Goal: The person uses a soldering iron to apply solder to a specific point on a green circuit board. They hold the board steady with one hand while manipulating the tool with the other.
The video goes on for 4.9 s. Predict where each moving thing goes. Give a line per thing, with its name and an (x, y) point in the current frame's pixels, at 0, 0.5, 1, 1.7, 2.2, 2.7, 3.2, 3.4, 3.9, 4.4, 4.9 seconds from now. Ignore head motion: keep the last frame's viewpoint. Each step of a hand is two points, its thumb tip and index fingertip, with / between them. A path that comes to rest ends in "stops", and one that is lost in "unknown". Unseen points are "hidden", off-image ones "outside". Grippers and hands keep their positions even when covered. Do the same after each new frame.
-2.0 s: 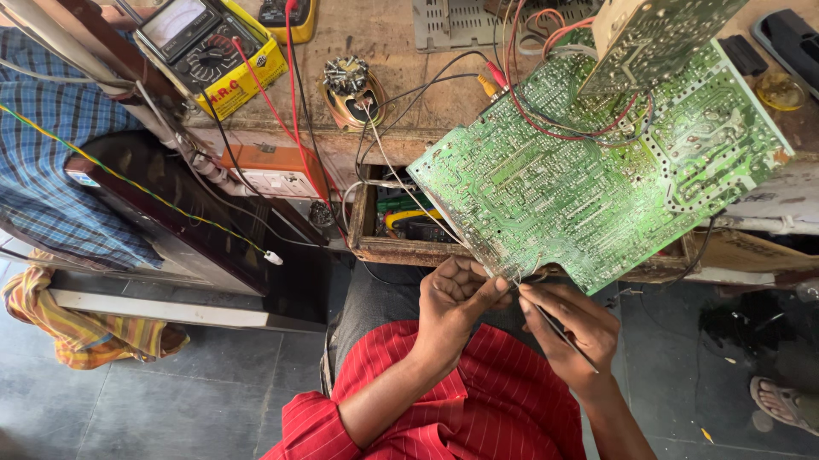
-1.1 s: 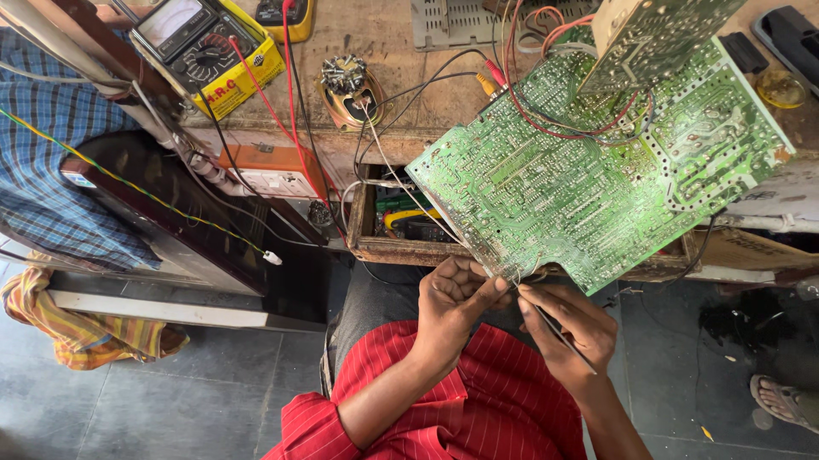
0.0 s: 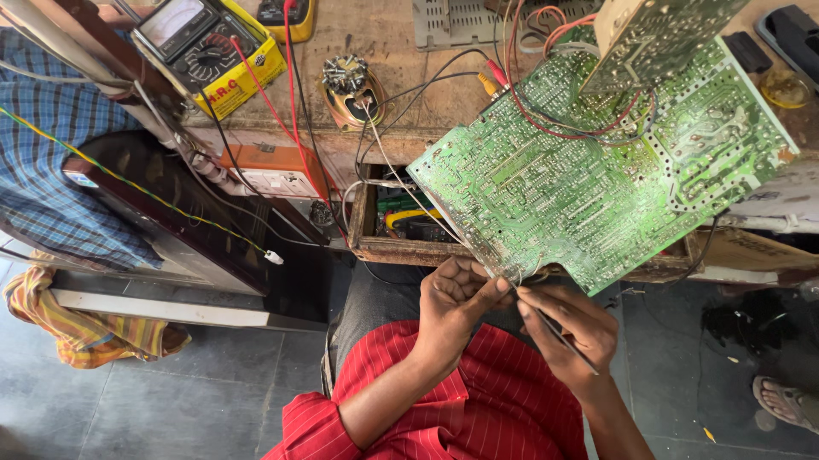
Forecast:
left hand: (500, 281)/(494, 273) (501, 281)/(495, 273) (500, 280)/(494, 274) (472, 264)/(488, 273) (469, 265)/(485, 272) (470, 264)/(485, 271) (471, 263)/(487, 271) (475, 270)/(489, 275) (493, 285)/(495, 285) stops

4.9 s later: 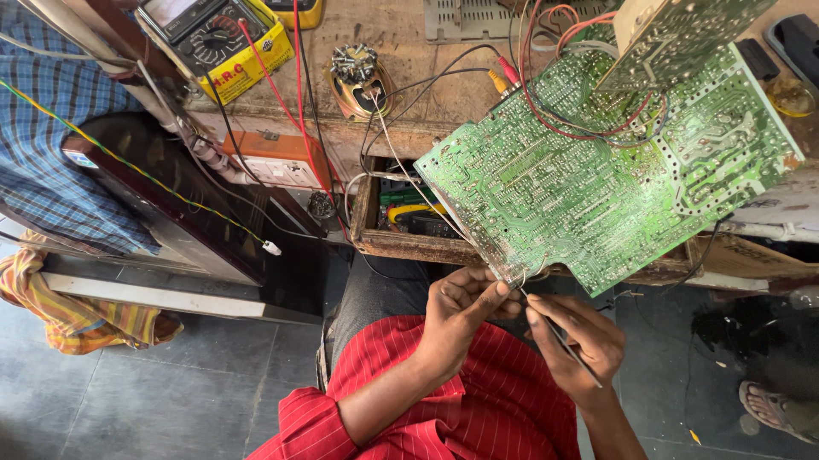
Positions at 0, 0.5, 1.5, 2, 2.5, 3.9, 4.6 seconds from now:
left hand: (502, 284)/(507, 279) (499, 284)/(510, 287) stops

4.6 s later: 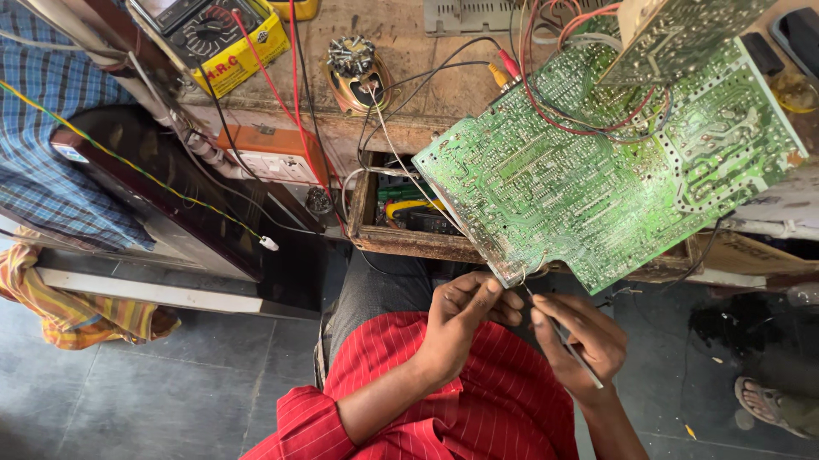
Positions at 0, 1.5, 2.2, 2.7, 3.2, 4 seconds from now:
left hand: (493, 283)/(511, 291) (509, 291)/(513, 290) stops

